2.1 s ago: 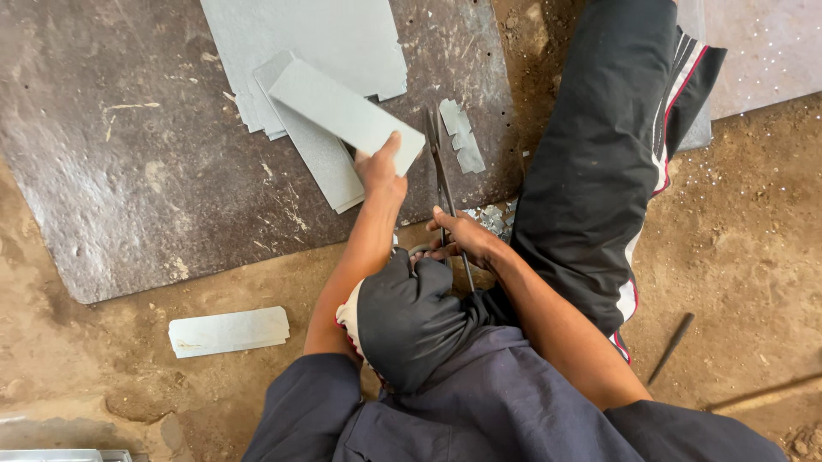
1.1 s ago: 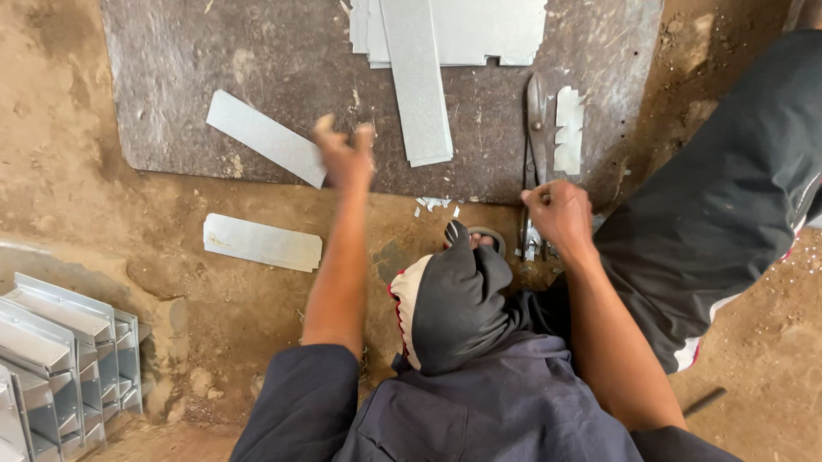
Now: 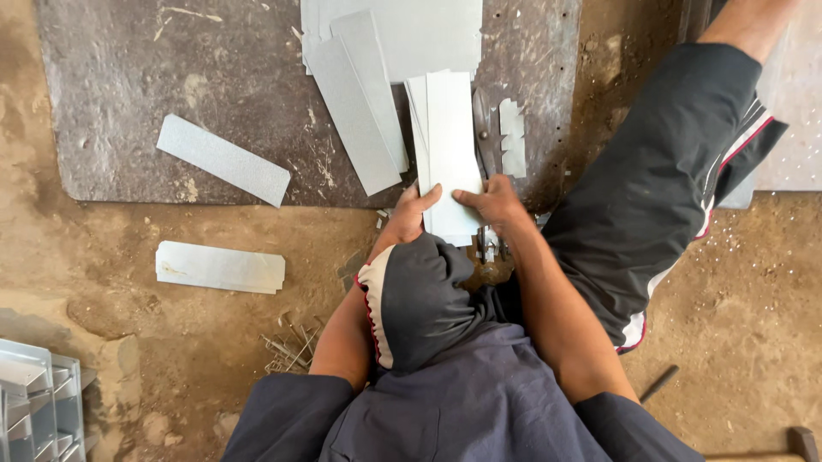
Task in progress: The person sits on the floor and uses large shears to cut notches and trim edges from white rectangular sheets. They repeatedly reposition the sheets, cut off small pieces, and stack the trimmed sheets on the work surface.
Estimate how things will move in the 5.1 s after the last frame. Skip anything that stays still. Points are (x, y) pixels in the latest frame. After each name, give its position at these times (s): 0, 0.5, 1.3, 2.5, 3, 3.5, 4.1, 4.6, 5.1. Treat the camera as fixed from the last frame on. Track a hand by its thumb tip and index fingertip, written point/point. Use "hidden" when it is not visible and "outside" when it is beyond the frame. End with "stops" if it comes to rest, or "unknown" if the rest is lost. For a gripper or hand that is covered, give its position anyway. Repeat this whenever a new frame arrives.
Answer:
white rectangular metal strips: (450, 154) (463, 152) (483, 131) (448, 122) (448, 190) (430, 160) (406, 144) (399, 145) (383, 135)
loose stack of white metal strips: (360, 105) (360, 105) (359, 97) (370, 83) stops
left hand: (440, 186)/(444, 175) (441, 192)/(437, 175) (361, 128)/(324, 103) (435, 151)/(424, 138) (429, 181)/(425, 176) (430, 180)/(421, 168) (424, 185)/(424, 172) (426, 188)/(414, 165) (422, 172)/(404, 155)
right hand: (455, 193)/(459, 193) (477, 186)/(480, 188) (492, 173)/(491, 169) (444, 179)/(442, 161) (451, 188)/(445, 175) (452, 192)/(442, 175) (447, 211)/(452, 180) (457, 205)/(463, 182) (481, 206)/(494, 201)

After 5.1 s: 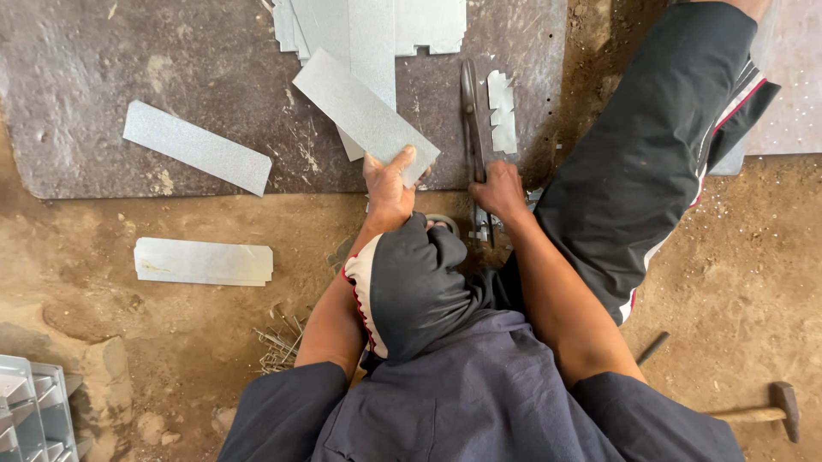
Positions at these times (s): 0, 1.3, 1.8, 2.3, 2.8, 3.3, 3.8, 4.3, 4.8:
large metal shears: (477, 144) (472, 158) (472, 158) (468, 173) (476, 131) stops
white rectangular metal strips: (366, 113) (380, 43) (382, 43) (397, 53) (380, 84) (406, 128) (397, 166) (401, 187) (365, 110)
left hand: (409, 151)/(389, 133) (441, 84)/(414, 65) (445, 87)/(419, 67) (449, 98)/(425, 80) (426, 136)/(408, 115) (376, 139)/(385, 116) (394, 162)/(397, 155) (404, 175)/(396, 159) (396, 155)/(393, 142)
right hand: (471, 184)/(484, 179) (462, 181)/(459, 189) (463, 181)/(463, 205) (455, 187)/(455, 205) (460, 157)/(463, 152) (459, 162)/(453, 172) (427, 165)/(427, 164) (419, 182)/(420, 173) (419, 165)/(422, 166)

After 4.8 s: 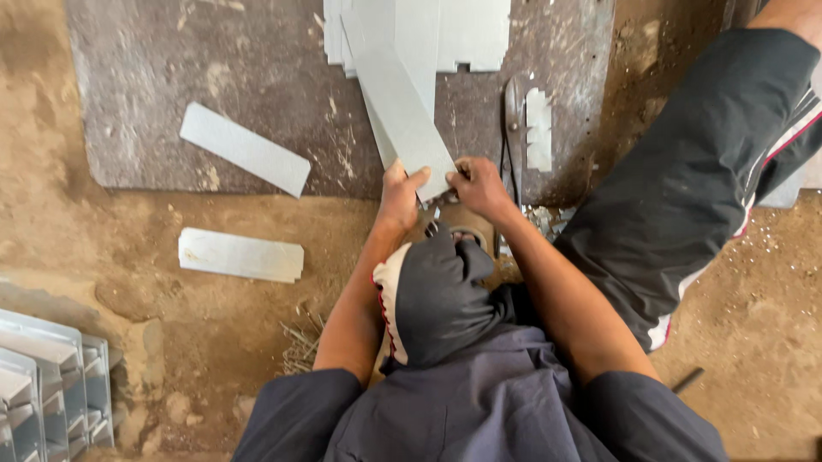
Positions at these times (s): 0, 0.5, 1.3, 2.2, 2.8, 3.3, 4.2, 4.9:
large metal shears: (514, 149) (514, 149) (512, 154) (517, 170) (510, 170) (510, 175) (504, 168) (498, 144)
white rectangular metal strips: (405, 122) (412, 126) (404, 130) (425, 27) (430, 24) (442, 26) (430, 55) (199, 157)
left hand: (431, 167)/(429, 154) (440, 166)/(435, 154) (439, 166)/(428, 151) (480, 83)/(458, 63) (490, 83)/(466, 59) (495, 86)/(473, 61) (470, 115)/(455, 88) (248, 162)/(225, 147)
right hand: (452, 178)/(455, 179) (465, 188)/(468, 166) (498, 198)/(520, 195) (505, 200)/(493, 207) (495, 196)/(487, 196) (496, 195)/(491, 219) (485, 186)/(477, 202) (510, 193)/(517, 196)

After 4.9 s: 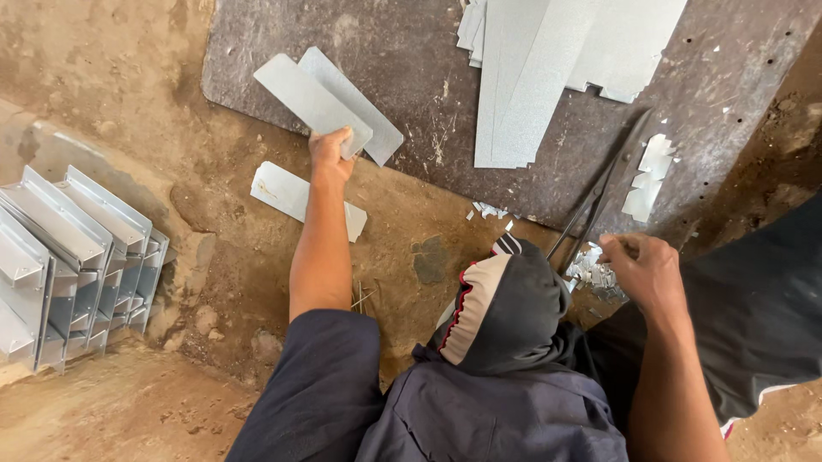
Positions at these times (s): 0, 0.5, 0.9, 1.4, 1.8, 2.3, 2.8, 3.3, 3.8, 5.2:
white rectangular metal strips: (312, 103) (334, 102) (335, 98) (341, 101) stops
white rectangular metal strips: hidden hidden hidden hidden hidden (553, 66) (586, 128) (620, 159) (571, 142) (525, 113)
loose stack of white metal strips: (520, 80) (520, 80) (520, 80) (520, 80) (520, 80) (520, 80) (520, 80) (514, 74) (533, 68) (533, 68)
left hand: (353, 121)/(335, 100) (373, 123)/(347, 117) (357, 118)/(347, 112) (365, 132)/(335, 120) (372, 130)/(337, 110) (537, 124)/(498, 81) (551, 149)/(539, 156) (502, 102)/(478, 89) (566, 172)/(556, 153) (523, 198)/(527, 181)
right hand: (606, 237)/(609, 242) (599, 254)/(603, 256) (594, 258)/(600, 258) (591, 258)/(597, 258) (590, 255)/(597, 253) (556, 205)/(559, 208) (579, 172)/(573, 173) (596, 191)/(592, 192) (564, 195)/(568, 179) (540, 209)/(542, 205)

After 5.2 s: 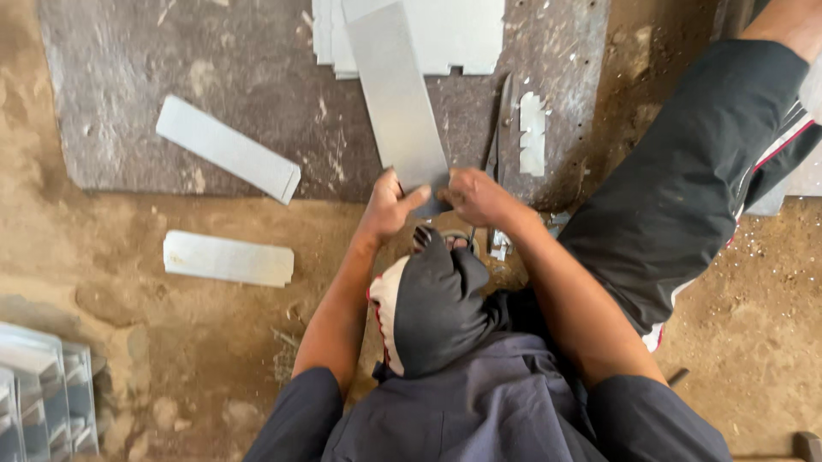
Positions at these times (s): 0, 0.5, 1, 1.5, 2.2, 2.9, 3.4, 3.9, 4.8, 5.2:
large metal shears: (495, 151) (495, 151) (499, 157) (499, 157) (502, 175) (509, 181) (508, 183) (495, 181) (510, 157) (510, 157)
white rectangular metal strips: (399, 109) (414, 138) (394, 142) (385, 128) (411, 45) (433, 48) (454, 56) (449, 43) (434, 114) (455, 195)
left hand: (425, 188)/(424, 171) (434, 179)/(432, 163) (434, 178)/(422, 156) (427, 161)/(411, 141) (463, 87)/(440, 64) (484, 98)/(462, 76) (494, 100)/(479, 76) (482, 92)/(465, 63) (445, 164)/(437, 139) (424, 181)/(425, 172)
right hand: (446, 193)/(447, 188) (463, 206)/(465, 174) (486, 199)/(515, 189) (481, 191)/(491, 193) (496, 213)/(487, 215) (496, 203)/(493, 224) (495, 192)/(482, 211) (482, 188)/(472, 211) (466, 181)/(462, 172) (450, 187)/(448, 177)

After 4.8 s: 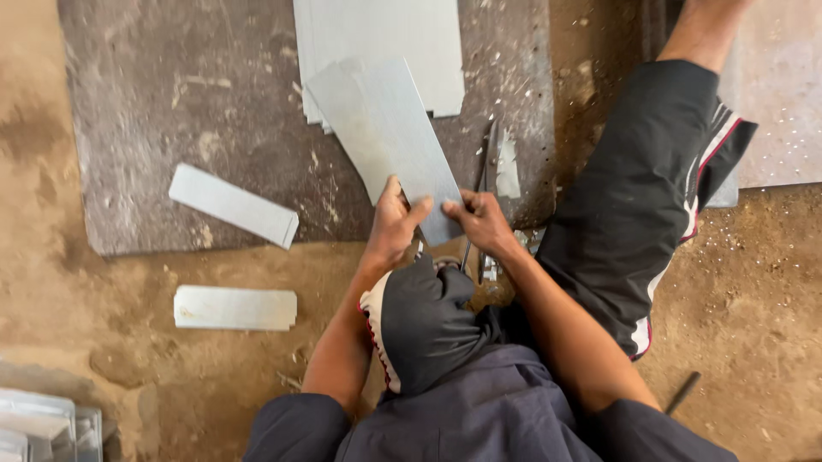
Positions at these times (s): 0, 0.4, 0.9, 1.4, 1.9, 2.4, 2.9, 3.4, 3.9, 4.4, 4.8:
large metal shears: (484, 180) (484, 180) (484, 180) (484, 180) (484, 180) (484, 180) (486, 194) (504, 170) (484, 200) (488, 205) (484, 209)
white rectangular metal strips: (408, 151) (438, 221) (416, 239) (371, 134) (384, 158) (384, 153) (368, 170) (345, 147) (385, 87) (392, 89) (408, 97)
left hand: (422, 191)/(414, 171) (408, 210)/(407, 202) (420, 221)/(408, 209) (405, 214)/(399, 196) (415, 200)/(410, 184) (416, 199)/(406, 179) (414, 207)/(403, 192) (401, 183)/(391, 169) (443, 125)/(426, 115) (453, 132)/(438, 121) (458, 132)/(447, 119)
right hand: (446, 206)/(442, 199) (435, 216)/(431, 207) (430, 224)/(432, 216) (434, 216)/(442, 218) (452, 223)/(453, 203) (462, 216)/(471, 196) (468, 229)/(489, 225) (486, 214)/(489, 215) (479, 238)/(473, 239) (477, 231)/(476, 241) (472, 230)/(473, 253)

